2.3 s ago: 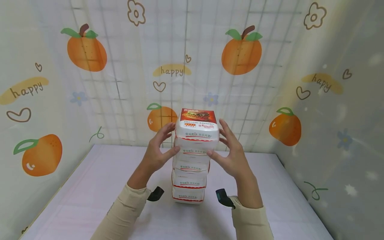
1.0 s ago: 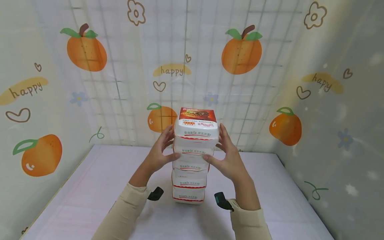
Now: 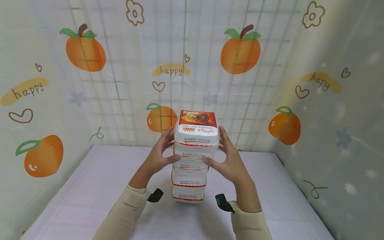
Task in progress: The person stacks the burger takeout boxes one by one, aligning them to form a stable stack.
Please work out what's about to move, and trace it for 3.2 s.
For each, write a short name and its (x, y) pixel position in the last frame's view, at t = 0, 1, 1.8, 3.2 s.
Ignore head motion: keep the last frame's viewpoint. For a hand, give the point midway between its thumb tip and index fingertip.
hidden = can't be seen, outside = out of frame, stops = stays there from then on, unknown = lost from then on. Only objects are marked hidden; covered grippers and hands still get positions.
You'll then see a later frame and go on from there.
white and red burger box: (197, 129) (196, 125) (201, 123) (195, 124)
white and red burger box: (194, 154) (194, 149) (196, 146) (193, 147)

